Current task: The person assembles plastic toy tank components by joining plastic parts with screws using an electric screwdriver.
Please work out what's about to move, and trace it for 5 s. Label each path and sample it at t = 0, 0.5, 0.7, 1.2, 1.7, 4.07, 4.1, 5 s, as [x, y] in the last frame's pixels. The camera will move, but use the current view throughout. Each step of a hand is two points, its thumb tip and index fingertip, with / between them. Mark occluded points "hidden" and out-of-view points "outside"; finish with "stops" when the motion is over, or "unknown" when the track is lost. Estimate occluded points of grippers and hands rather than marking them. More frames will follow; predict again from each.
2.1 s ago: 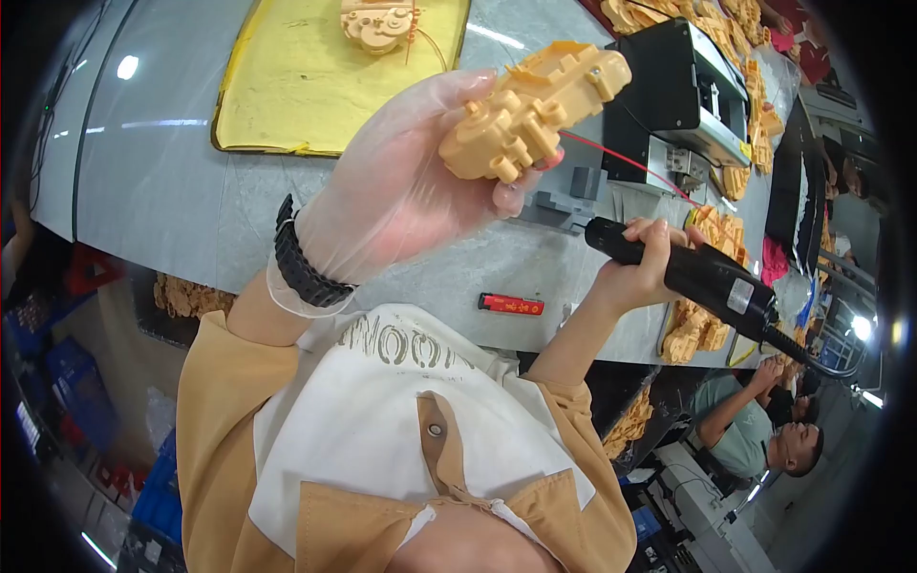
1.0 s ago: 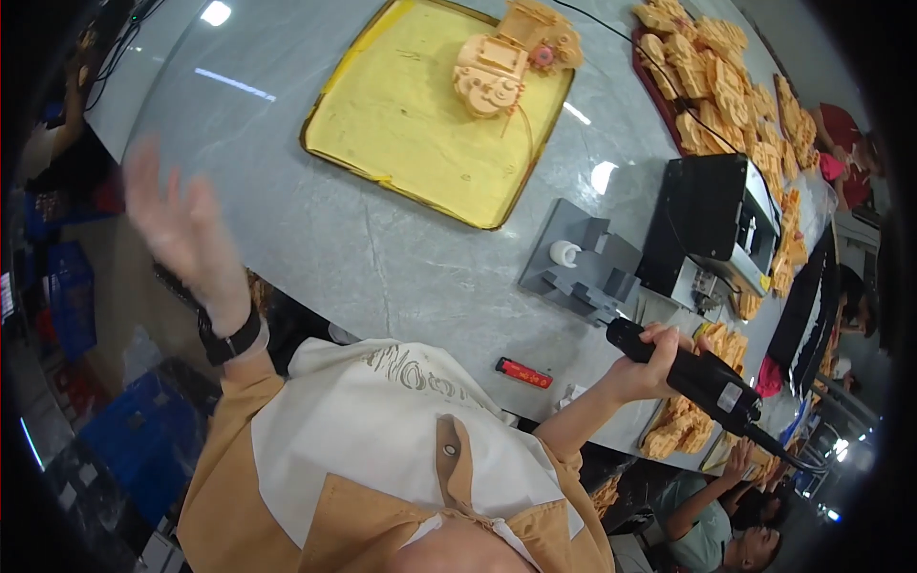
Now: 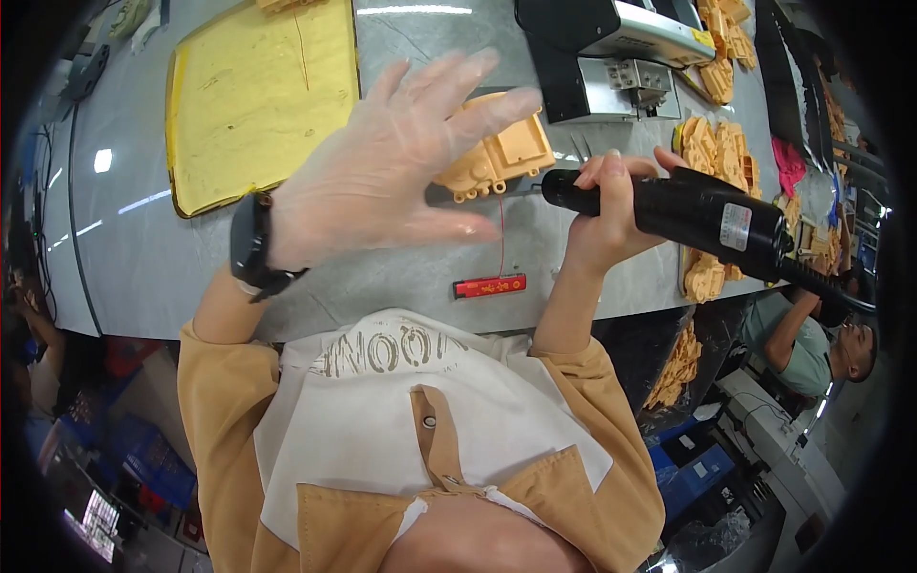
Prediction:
black electric screwdriver: [671, 211] [668, 205] [784, 241] [752, 219] [665, 150] [720, 190] [712, 201] [789, 151]
orange plastic gearbox housing: [490, 146] [498, 125] [494, 126] [474, 127] stops
left hand: [459, 191]/[538, 106] [466, 179]/[543, 104] [495, 180]/[536, 94] [449, 189]/[446, 86] [452, 185]/[462, 93] [454, 175]/[458, 91] [453, 172]/[457, 89] [637, 29]/outside
right hand: [612, 151]/[658, 143] [605, 156]/[659, 142] [769, 187]/[792, 185] [730, 176]/[778, 149] [558, 98]/[645, 75] [693, 127]/[730, 112] [680, 153]/[715, 127] [758, 93]/[796, 96]

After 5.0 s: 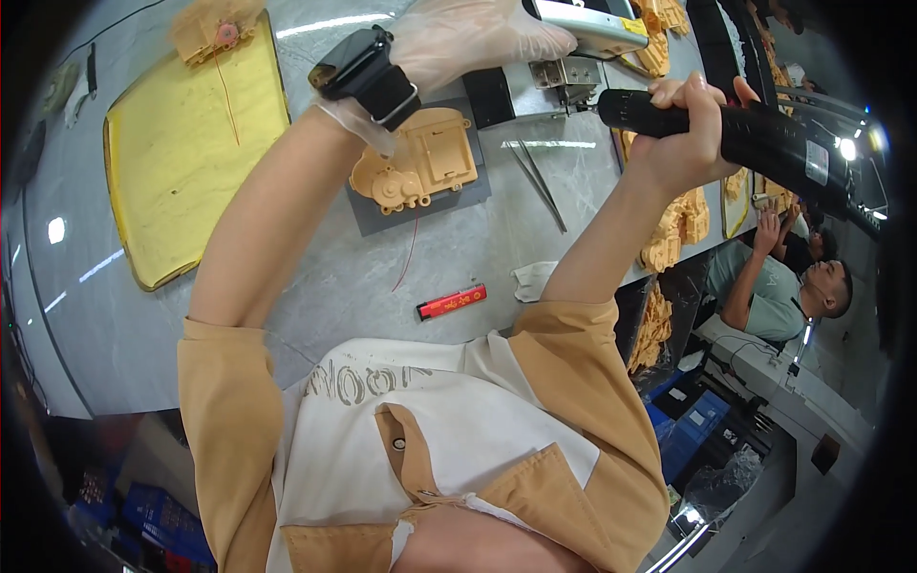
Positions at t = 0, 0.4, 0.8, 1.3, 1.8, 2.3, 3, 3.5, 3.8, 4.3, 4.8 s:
black electric screwdriver: [731, 133] [711, 88] [604, 177] [485, 63] [552, 71] [730, 277] [722, 270] [697, 286] [673, 249] [663, 251] [646, 225]
orange plastic gearbox housing: [415, 159] [415, 159] [405, 161] [408, 170] [402, 169] [410, 165] [410, 165] [438, 167] [419, 186] [177, 306] hidden
black and silver screw feeder: [552, 50] [537, 46] [537, 46] [537, 46] [537, 46] [530, 21] [583, 48] [578, 53] stops
left hand: [564, 35]/outside [500, 89]/outside [416, 218]/[370, 126] [412, 222]/[372, 136] [405, 227]/[363, 130] outside outside [422, 214]/[469, 128] [416, 230]/[442, 149] [211, 314]/[130, 270] [59, 387]/[48, 398]
right hand: [695, 81]/[736, 77] [658, 42]/[698, 40] [547, 126]/[620, 34] [394, 51]/outside [391, 68]/[466, 8] [724, 266]/[760, 241] [718, 245]/[751, 221] [686, 259]/[719, 226] [642, 223]/[687, 181] [645, 238]/[677, 188] [629, 208]/[651, 167]

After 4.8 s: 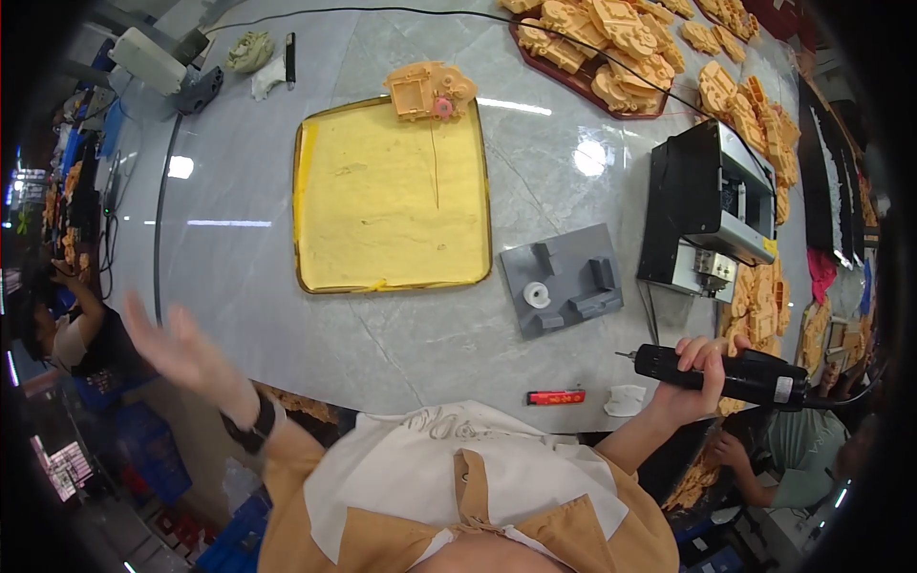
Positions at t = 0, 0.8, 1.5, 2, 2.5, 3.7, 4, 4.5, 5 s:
black electric screwdriver: [724, 372] [723, 399] [717, 409] [775, 391] [779, 329] [780, 403] [794, 316] [674, 369] [664, 367]
orange plastic gearbox housing: [430, 92] [597, 266] [594, 284] [602, 279] [588, 278] [582, 290] stops
left hand: [172, 295]/[145, 293] [563, 304]/[579, 272] [566, 309]/[613, 258] [601, 319]/[638, 249] [564, 317]/[583, 249] [552, 325]/[571, 262] [553, 330]/[575, 264] [551, 334]/[577, 266] [558, 326]/[581, 261]
right hand: [715, 357]/[740, 326] [715, 384]/[740, 355] [713, 394]/[737, 364] [777, 368]/[802, 346] [759, 288]/[790, 283] [776, 363]/[806, 351] [771, 272]/[803, 274] [611, 317]/[673, 301] [609, 309]/[661, 290]

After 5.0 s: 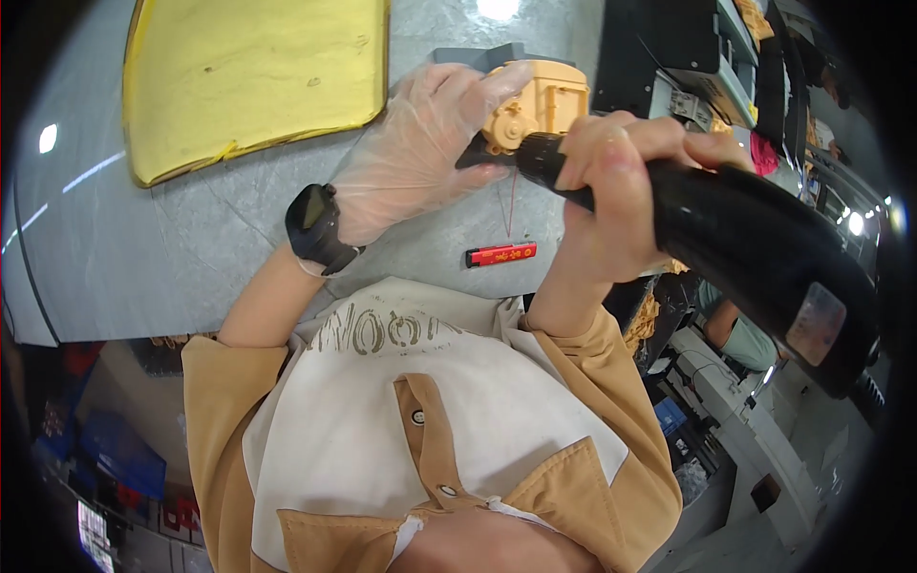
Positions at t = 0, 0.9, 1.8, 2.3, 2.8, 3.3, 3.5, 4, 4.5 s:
black electric screwdriver: [702, 222] [761, 243] [787, 196] [788, 182] [787, 237] [750, 99] [742, 102] [713, 104] [777, 310]
orange plastic gearbox housing: [533, 107] [528, 112] [525, 110] [530, 111] [531, 112] [522, 111] [528, 118] [516, 116] [278, 144]
left hand: [493, 163]/[527, 74] [484, 166]/[513, 79] [490, 168]/[514, 79] [483, 165]/[516, 78] [493, 168]/[519, 78] [492, 167]/[503, 81] [493, 172]/[503, 85] [489, 131]/[500, 57] [282, 198]/[255, 47]
right hand: [607, 130]/[692, 113] [750, 194]/[778, 190] [780, 146]/[813, 141] [780, 133]/[804, 151] [765, 184]/[816, 177] [650, 25]/[722, 15] [656, 27]/[723, 22] [583, 42]/[659, 38] [766, 271]/[798, 261]

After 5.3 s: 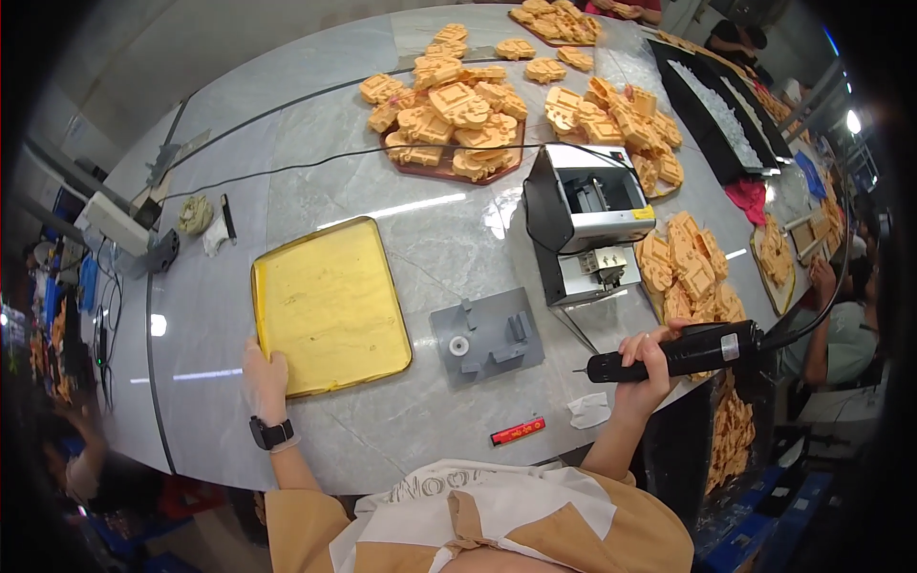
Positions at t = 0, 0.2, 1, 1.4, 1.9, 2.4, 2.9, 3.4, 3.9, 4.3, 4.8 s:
black electric screwdriver: [676, 355] [684, 352] [722, 388] [726, 387] [698, 349] [703, 374] [698, 373] [674, 356] [671, 365] [661, 368] [667, 362]
orange plastic gearbox housing: hidden hidden hidden hidden hidden hidden [283, 197] [283, 197] [462, 343] [500, 331] [503, 315]
yellow square tray: [330, 307] [325, 320] [677, 50] [705, 87] stops
dark red tray of orange parts: [454, 126] [454, 126] [454, 126] [454, 126] [454, 126] [438, 141] [347, 255] [343, 310] stops
left hand: [269, 350]/[254, 337] [253, 370]/[250, 355] [683, 37]/[683, 42] [723, 147]/[707, 139] [388, 191]/[366, 190] [369, 169]/[355, 161] [278, 298]/[271, 282] [257, 248]/[245, 206] [455, 369]/[449, 341] [486, 337]/[476, 315] [504, 349]/[522, 284]
right hand: [651, 340]/[672, 315] [663, 339]/[680, 320] [707, 377]/[720, 361] [712, 375]/[726, 363] [682, 342]/[692, 322] [685, 366]/[701, 346] [691, 356]/[705, 338] [663, 343]/[675, 319] [657, 352]/[672, 326] [647, 358]/[662, 330] [652, 351]/[668, 325]

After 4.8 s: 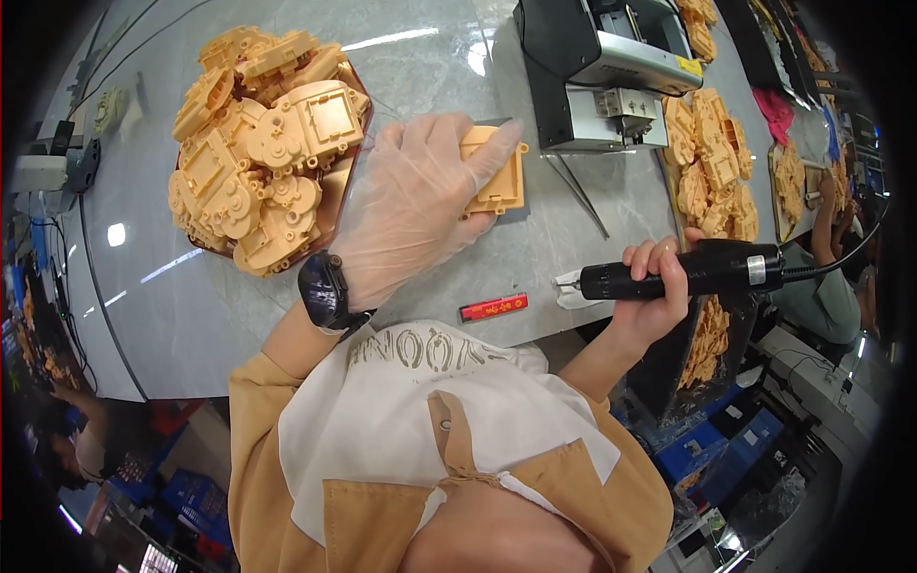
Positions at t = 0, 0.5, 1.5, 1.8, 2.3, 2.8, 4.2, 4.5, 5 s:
black electric screwdriver: [683, 274] [688, 269] [627, 289] [597, 257] [576, 249] [746, 141] [508, 301] [548, 304] [541, 315]
orange plastic gearbox housing: [476, 172] [474, 191] [440, 203] [439, 206] [434, 204] [446, 207] [434, 211] stops
left hand: [475, 216]/[505, 131] [513, 242]/[490, 160] [446, 249]/[418, 161] [446, 256]/[426, 171] [443, 251]/[422, 166] [442, 251]/[428, 169] [444, 264]/[425, 218] [438, 264]/[425, 252] [440, 263]/[427, 250]
right hand: [670, 255]/[691, 226] [665, 250]/[692, 216] [578, 246]/[675, 193] [535, 211]/[625, 159] [500, 216]/[557, 163] [716, 97]/[757, 97] [501, 285]/[546, 215] [551, 293]/[637, 222] [539, 309]/[631, 237]

